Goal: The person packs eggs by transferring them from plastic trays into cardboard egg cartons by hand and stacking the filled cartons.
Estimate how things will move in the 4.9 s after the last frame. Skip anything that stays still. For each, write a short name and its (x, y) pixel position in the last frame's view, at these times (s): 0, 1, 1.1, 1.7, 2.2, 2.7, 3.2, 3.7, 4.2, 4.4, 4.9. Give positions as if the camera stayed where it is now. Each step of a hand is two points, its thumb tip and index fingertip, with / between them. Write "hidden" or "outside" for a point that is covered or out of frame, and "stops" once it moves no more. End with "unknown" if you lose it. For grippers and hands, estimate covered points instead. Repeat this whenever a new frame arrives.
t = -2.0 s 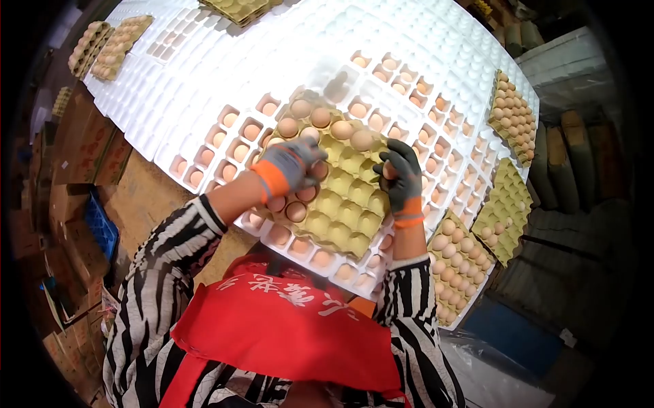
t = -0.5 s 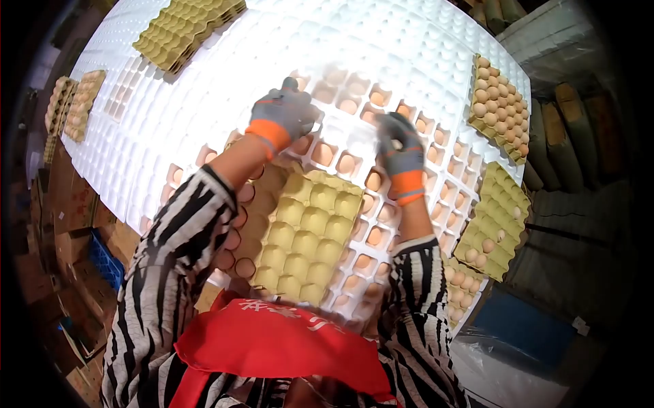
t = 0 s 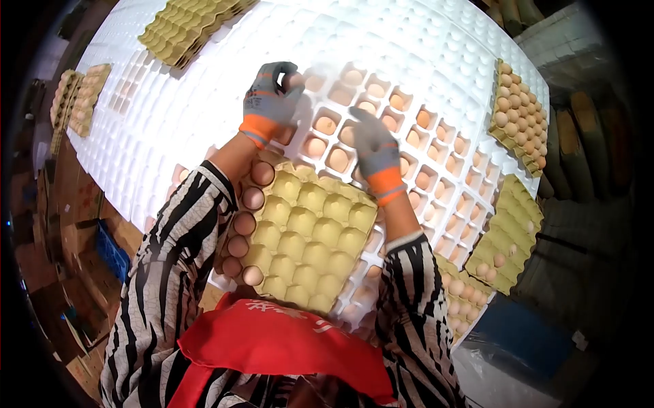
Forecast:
pale cream egg: hidden hidden hidden (237, 246) (237, 246) (260, 250) hidden hidden hidden hidden hidden
brown egg: hidden hidden hidden (215, 236) (215, 236) (213, 237) (201, 202) (191, 159) hidden hidden hidden
brown egg: hidden hidden hidden (243, 224) (243, 224) (243, 224) (242, 225) (314, 165) (298, 75) (293, 51) hidden
left hand: (300, 86)/(292, 69) (282, 86)/(291, 71) (281, 91)/(291, 73) (146, 229)/(147, 205) (202, 278)/(208, 266) (212, 268)/(213, 256) (209, 248)/(213, 232) (187, 178)/(186, 150) (239, 101)/(234, 90) (240, 92)/(238, 81) (281, 37)/(283, 26)
right hand: (359, 131)/(356, 111) (376, 145)/(376, 146) (378, 165)/(375, 166) (225, 288)/(223, 271) (264, 291)/(262, 272) (239, 265)/(250, 238) (235, 241)/(245, 217) (305, 175)/(319, 155) (286, 61)/(293, 48) (298, 39)/(302, 31) (322, 50)/(326, 38)

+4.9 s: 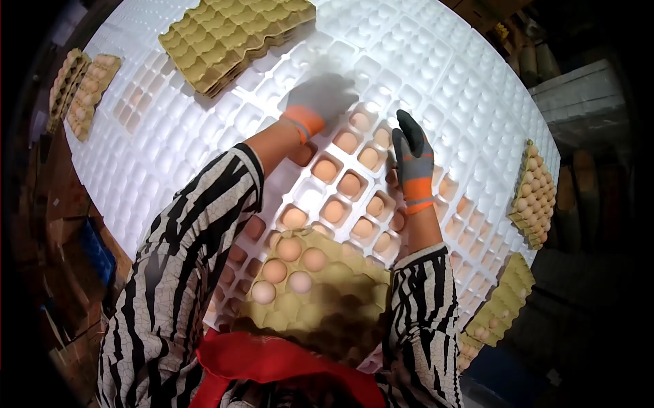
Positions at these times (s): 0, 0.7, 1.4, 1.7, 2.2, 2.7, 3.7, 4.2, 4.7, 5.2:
yellow-green cardboard egg tray: (317, 296) (317, 296) (317, 296) (317, 296) (317, 296) (317, 296) (317, 296) (315, 324) (224, 164) (233, 9)
pale cream egg: (264, 293) (265, 294) (218, 293) (200, 291) (175, 288) (178, 244) (215, 197) hidden hidden hidden
brown egg: (274, 270) (274, 270) (267, 280) (264, 284) (174, 272) (183, 237) (205, 219) hidden hidden hidden
left hand: (350, 98)/(352, 81) (259, 305)/(266, 281) (277, 283)/(288, 272) (248, 291)/(259, 271) (167, 279)/(182, 270) (187, 248)/(179, 224) (229, 299)/(223, 262) (223, 326)/(229, 293) (175, 291)/(153, 261) (194, 263)/(178, 232)
right hand: (398, 133)/(401, 116) (310, 274)/(315, 252) (296, 308)/(305, 289) (299, 283)/(315, 254) (284, 265)/(300, 240) (259, 207)/(266, 185) (400, 342)/(416, 329) (377, 407)/(398, 393) (224, 291)/(279, 268) (205, 46)/(257, 21)

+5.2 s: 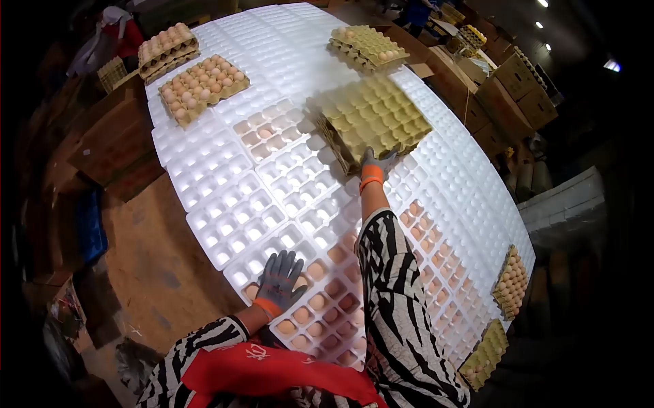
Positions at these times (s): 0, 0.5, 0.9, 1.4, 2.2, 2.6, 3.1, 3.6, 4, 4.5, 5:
yellow-green cardboard egg tray: (374, 117) (363, 125) stops
yellow-green cardboard egg tray: (453, 384) (453, 384) (453, 384) (430, 395) (418, 386) (355, 317) (359, 307) stops
pale cream egg: hidden hidden hidden hidden hidden hidden (326, 285) (326, 285) (326, 285) (313, 258) (297, 222)
brown egg: hidden hidden hidden hidden hidden hidden (339, 269) (339, 269) (339, 269) (339, 268) (267, 234)
brown egg: hidden hidden hidden hidden hidden hidden hidden (334, 340) (340, 340) (346, 326) (353, 311)
left hand: (304, 287)/(299, 260) (305, 286)/(300, 259) (299, 283)/(302, 260) (417, 385)/(417, 374) (411, 379)/(404, 359) (326, 299)/(322, 281) (293, 320)/(306, 311) (299, 303)/(304, 295) (309, 304)/(324, 288) (316, 292)/(331, 284) (282, 230)/(299, 228)
right hand: (370, 144)/(402, 146) (362, 161)/(379, 155) (371, 343)/(374, 332) outside (442, 399)/(438, 391) (398, 343)/(394, 338) (328, 345)/(342, 332) (341, 353)/(353, 341) (340, 348)/(355, 335) (339, 332)/(350, 320) (329, 311)/(345, 297)

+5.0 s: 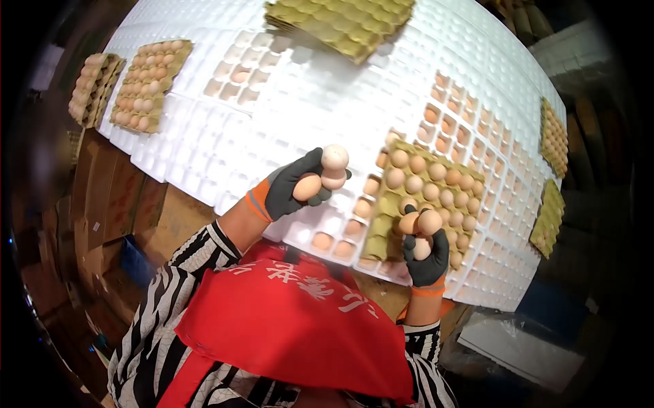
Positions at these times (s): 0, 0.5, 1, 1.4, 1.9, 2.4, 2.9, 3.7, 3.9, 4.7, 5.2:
green cardboard tray with a few eggs: (548, 218) (548, 218) (548, 218) (548, 218) (548, 218) (548, 218) (548, 218) (545, 221) (546, 218) (523, 168) (506, 162)
pale cream egg: (334, 157) (265, 144) (262, 102) (264, 103) (288, 113) (372, 156) (469, 224) (497, 194) stops
brown egg: (308, 187) (239, 166) (244, 126) (246, 124) (262, 134) hidden hidden hidden hidden hidden hidden
brown egg: (429, 221) (337, 186) (336, 124) (335, 114) stops
left hand: (323, 176)/(340, 163) (246, 144)/(267, 135) (246, 101)/(259, 95) (249, 99)/(262, 96) (272, 110)/(281, 105) (305, 95)/(304, 82) (308, 104)/(317, 87) (376, 186)/(382, 167) (378, 187)/(384, 167) (377, 189)/(385, 167) (398, 220)/(411, 202)
right hand: (410, 236)/(420, 214) (329, 186)/(322, 173) (314, 119)/(333, 104) (356, 111)/(358, 105) (311, 122)/(326, 97) (375, 163)/(363, 144) (463, 232)/(471, 220) (544, 245)/(541, 244) (549, 241)/(545, 233) (526, 209)/(521, 196) (457, 237)/(464, 224)

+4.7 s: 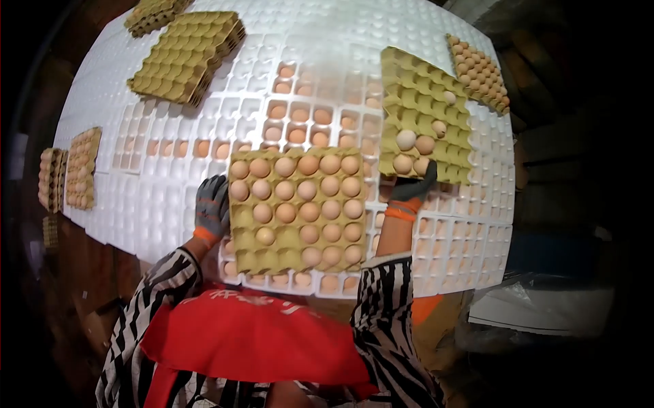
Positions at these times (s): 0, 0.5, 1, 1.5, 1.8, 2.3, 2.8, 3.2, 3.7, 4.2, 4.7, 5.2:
green cardboard tray with a few eggs: (425, 117) (402, 120) stops
yellowish egg: (265, 236) (265, 236) (265, 236) (342, 195) (372, 175) (415, 146) stops
left hand: (230, 205)/(228, 182) (235, 231)/(235, 210) (256, 229)/(262, 211) (200, 197)/(210, 183) (214, 200)/(216, 185) (229, 194)/(228, 174) (234, 173)/(232, 163) (160, 181)/(150, 163) (151, 174)/(151, 157) (140, 160)/(140, 149) (201, 201)/(198, 179) (310, 257)/(314, 245)
right hand: (436, 164)/(428, 152) (314, 233)/(317, 214) (298, 237)/(299, 214) (332, 208)/(349, 192) (411, 142)/(428, 137) (263, 199)/(263, 176) (283, 178)/(287, 154) (212, 185)/(216, 164) (168, 175)/(171, 158) (190, 178)/(187, 163) (352, 273)/(350, 252) (371, 259)/(379, 241)

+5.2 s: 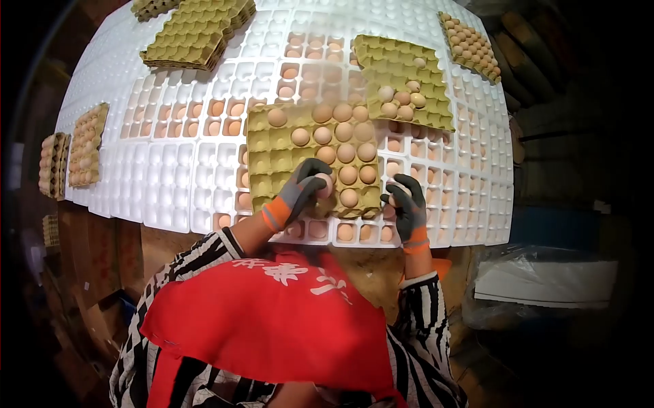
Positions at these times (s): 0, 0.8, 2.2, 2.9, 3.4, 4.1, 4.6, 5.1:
left hand: (331, 189)/(333, 179) (353, 171)/(354, 158) (145, 146)/(146, 135) (317, 166)/(325, 148) (321, 132)/(326, 126) (325, 112)/(323, 106) (160, 182)/(154, 166) (136, 168)/(134, 153)
right hand: (389, 193)/(394, 177) (366, 163)/(370, 140) (210, 145)/(209, 131) (356, 176)/(361, 164) (357, 155)/(361, 137) (349, 136)/(353, 116) (176, 185)/(174, 165) (199, 166)/(203, 152)

